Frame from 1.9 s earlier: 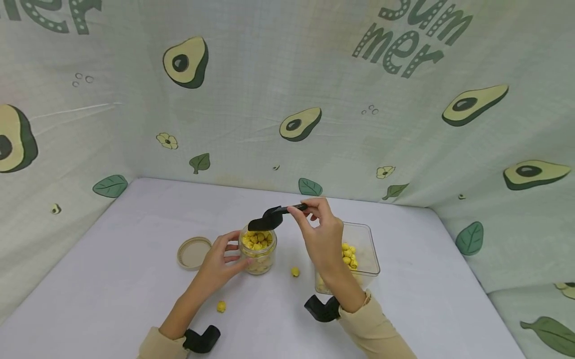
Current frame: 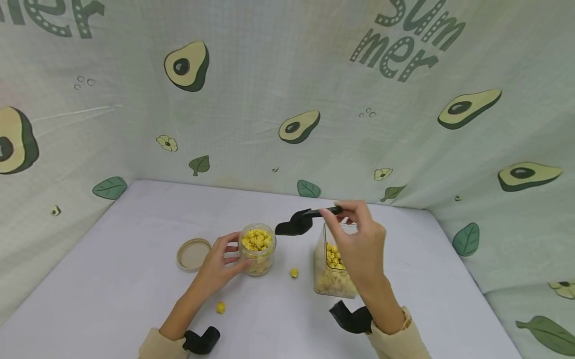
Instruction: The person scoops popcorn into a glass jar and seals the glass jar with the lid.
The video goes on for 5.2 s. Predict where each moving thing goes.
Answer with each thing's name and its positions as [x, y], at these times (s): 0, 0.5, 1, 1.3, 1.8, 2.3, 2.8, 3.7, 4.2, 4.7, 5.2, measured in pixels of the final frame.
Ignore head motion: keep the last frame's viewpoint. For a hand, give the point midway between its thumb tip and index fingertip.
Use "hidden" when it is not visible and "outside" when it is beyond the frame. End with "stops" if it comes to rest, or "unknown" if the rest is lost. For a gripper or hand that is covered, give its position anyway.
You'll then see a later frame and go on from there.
black plastic scoop: [304, 221] [370, 235] [357, 254] stops
right hand: [333, 212] [410, 237] [389, 249] [385, 251] [389, 237] [293, 250] [271, 249] [262, 249] stops

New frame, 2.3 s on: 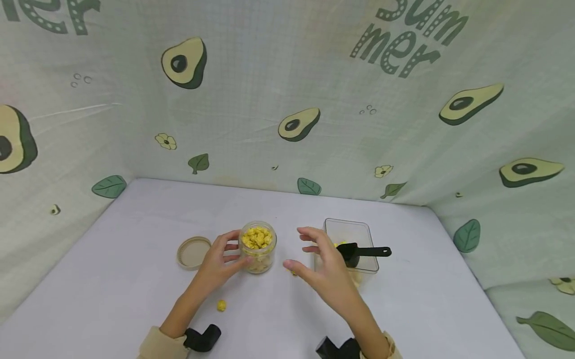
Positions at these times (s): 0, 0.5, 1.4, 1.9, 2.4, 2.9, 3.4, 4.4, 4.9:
round beige jar lid: [194, 252] [194, 252] [194, 252] [194, 252] [194, 252] [196, 252] [196, 252] [222, 236] [236, 231]
left hand: [246, 249] [247, 249] [247, 249] [244, 249] [214, 241] [192, 256] [193, 257] [222, 241] [238, 234]
right hand: [293, 249] [271, 248] [262, 247] stops

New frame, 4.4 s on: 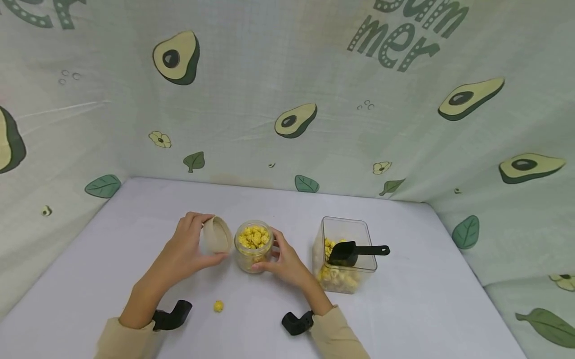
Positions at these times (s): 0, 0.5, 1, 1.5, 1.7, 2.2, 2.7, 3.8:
round beige jar lid: [217, 236] [231, 231] [253, 233] stops
left hand: [217, 240] [234, 233] [260, 232] [264, 235] [263, 234] [265, 235] [265, 235] [256, 233]

